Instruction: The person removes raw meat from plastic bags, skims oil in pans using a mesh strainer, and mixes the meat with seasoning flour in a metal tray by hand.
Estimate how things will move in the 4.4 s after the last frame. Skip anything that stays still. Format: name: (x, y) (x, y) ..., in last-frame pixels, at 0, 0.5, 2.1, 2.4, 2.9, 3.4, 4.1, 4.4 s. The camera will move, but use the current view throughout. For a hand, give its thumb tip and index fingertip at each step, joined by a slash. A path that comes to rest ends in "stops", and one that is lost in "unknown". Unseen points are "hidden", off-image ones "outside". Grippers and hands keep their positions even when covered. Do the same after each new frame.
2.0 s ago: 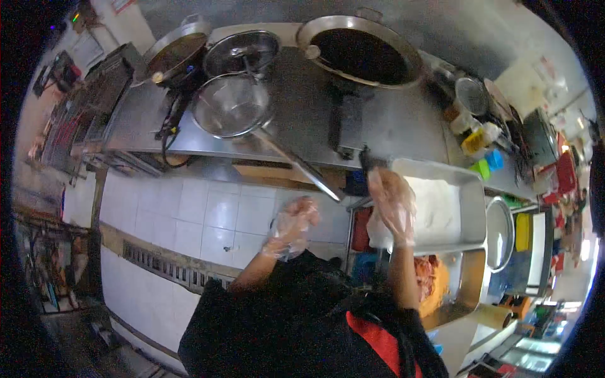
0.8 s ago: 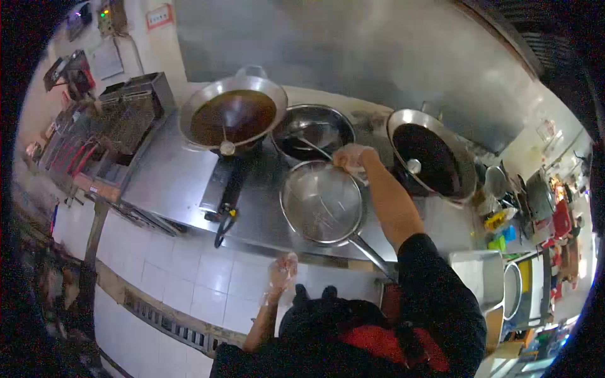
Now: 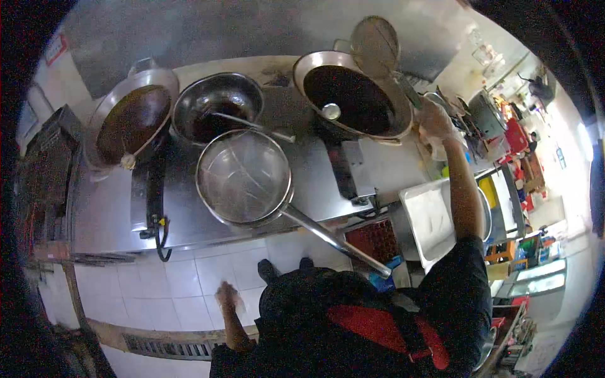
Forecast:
fine mesh skimmer: (375, 47) (381, 94) (364, 68) (272, 39) (236, 55) (410, 75) (360, 99) (342, 90)
left hand: (224, 282)/(229, 286) (243, 287)/(248, 295) (240, 292)/(246, 297) (241, 292)/(247, 298) (249, 301)/(253, 305) (241, 285)/(243, 290) (247, 288)/(252, 295) (243, 288)/(247, 293)
right hand: (420, 119)/(419, 108) (419, 148)/(418, 146) (412, 123)/(412, 127) (348, 103)/(343, 97) (322, 86)/(319, 82) (449, 122)/(445, 113) (420, 140)/(415, 138) (410, 134)/(405, 136)

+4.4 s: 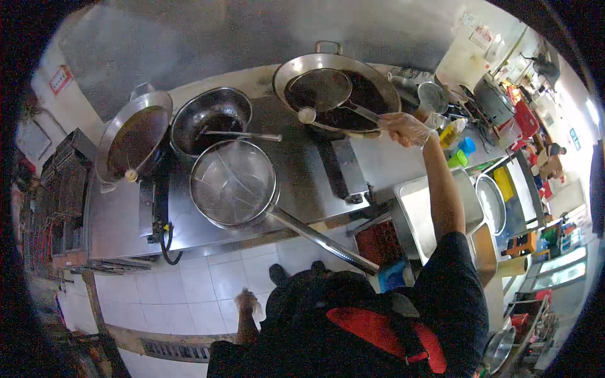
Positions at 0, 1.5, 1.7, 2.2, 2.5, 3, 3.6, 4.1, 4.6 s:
fine mesh skimmer: (321, 90) (212, 129) (207, 127) (211, 119) stops
left hand: (244, 289)/(248, 294) (237, 299)/(243, 302) (234, 302)/(240, 305) (231, 291)/(237, 297) (234, 282)/(241, 290) (260, 290)/(262, 297) (270, 283)/(269, 291) (273, 283)/(271, 290) (318, 284)/(311, 289)
right hand: (385, 123)/(381, 126) (247, 141)/(245, 137) (238, 152)/(240, 148) (356, 193)/(357, 188) (358, 208)/(362, 210) (347, 202)/(353, 199) (352, 201)/(353, 201) (345, 200)/(345, 200) (379, 215)/(374, 224)

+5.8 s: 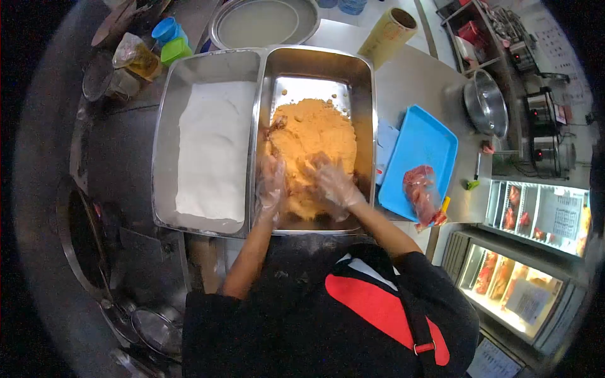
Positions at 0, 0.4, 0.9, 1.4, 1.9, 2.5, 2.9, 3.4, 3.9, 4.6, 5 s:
left hand: (282, 162)/(271, 152) (291, 157)/(291, 151) (294, 172)/(285, 154) (306, 168)/(313, 160) (301, 187)/(293, 181) (293, 163)/(282, 157) (294, 150)/(291, 158) (291, 159)/(289, 161) (290, 168)/(294, 170) (295, 138)/(304, 134) (296, 141)/(291, 135)
right hand: (310, 180)/(311, 162) (310, 147)/(321, 149) (316, 178)/(308, 162) (311, 161)/(323, 169) (328, 176)/(340, 182) (316, 119)/(330, 128) (315, 141)/(332, 152) (296, 146)/(314, 146) (292, 143)/(298, 144) (304, 174)/(308, 170) (320, 165)/(319, 149)

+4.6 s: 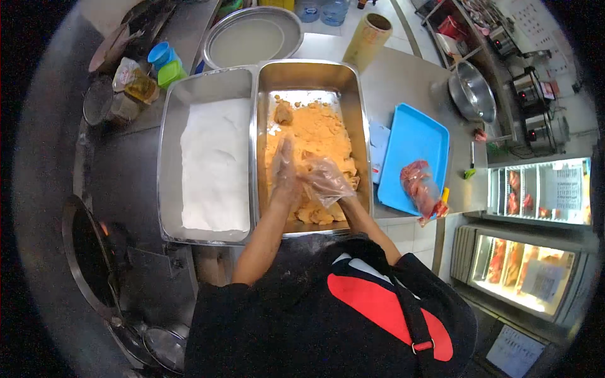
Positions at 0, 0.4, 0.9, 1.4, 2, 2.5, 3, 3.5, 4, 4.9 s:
pile of raw meat pieces: (313, 180) (310, 184) (312, 178) (311, 180) (308, 163) (305, 170) (305, 165) (310, 159) (308, 153) (302, 153)
left hand: (290, 142)/(298, 139) (291, 143)/(287, 139) (313, 173)/(309, 164) (272, 150)/(283, 135) (301, 169)/(303, 162) (315, 188)/(319, 191) (311, 189)/(312, 192) (302, 172)/(299, 177) (313, 179)/(310, 186) (287, 170)/(288, 168)
right hand: (303, 177)/(306, 173) (317, 167)/(315, 152) (312, 135)/(315, 125) (304, 176)/(305, 169) (323, 153)/(326, 156) (327, 170)/(327, 173) (337, 178)/(335, 175) (335, 145)/(339, 152) (334, 163)/(333, 174) (329, 93)/(335, 117)

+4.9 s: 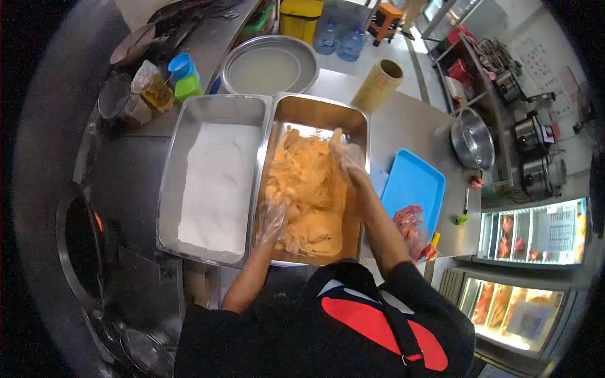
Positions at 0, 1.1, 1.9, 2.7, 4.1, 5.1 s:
pile of raw meat pieces: (302, 189) (309, 208) (311, 220) (303, 209) (308, 204) (304, 213)
left hand: (286, 202)/(287, 200) (288, 187)/(292, 187) (312, 192)/(313, 191) (295, 196)/(294, 192) (283, 206)/(282, 206) (292, 196)/(292, 183)
right hand: (335, 137)/(338, 159) (300, 179)/(301, 179) (325, 194)/(326, 184) (316, 193)/(316, 197) (319, 163)/(320, 155) (304, 203)/(309, 197)

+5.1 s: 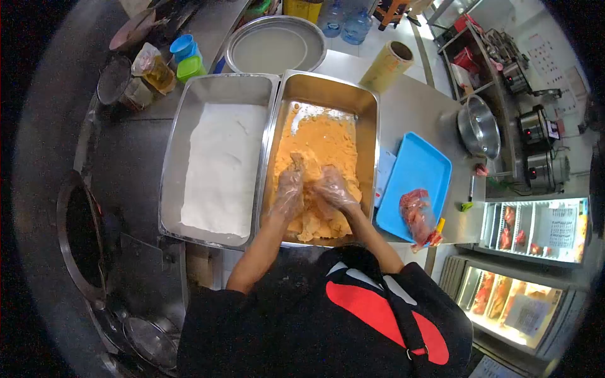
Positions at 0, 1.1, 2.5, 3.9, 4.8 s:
pile of raw meat pieces: (312, 194) (314, 188) (316, 188) (324, 182) (317, 179)
left hand: (300, 176)/(301, 163) (293, 171)/(302, 161) (299, 198)/(290, 197) (311, 185)/(313, 189) (300, 173)/(298, 171)
right hand: (312, 183)/(317, 178) (330, 182)/(331, 182) (346, 183)/(349, 189) (341, 188)/(345, 194) (331, 141)/(335, 137)

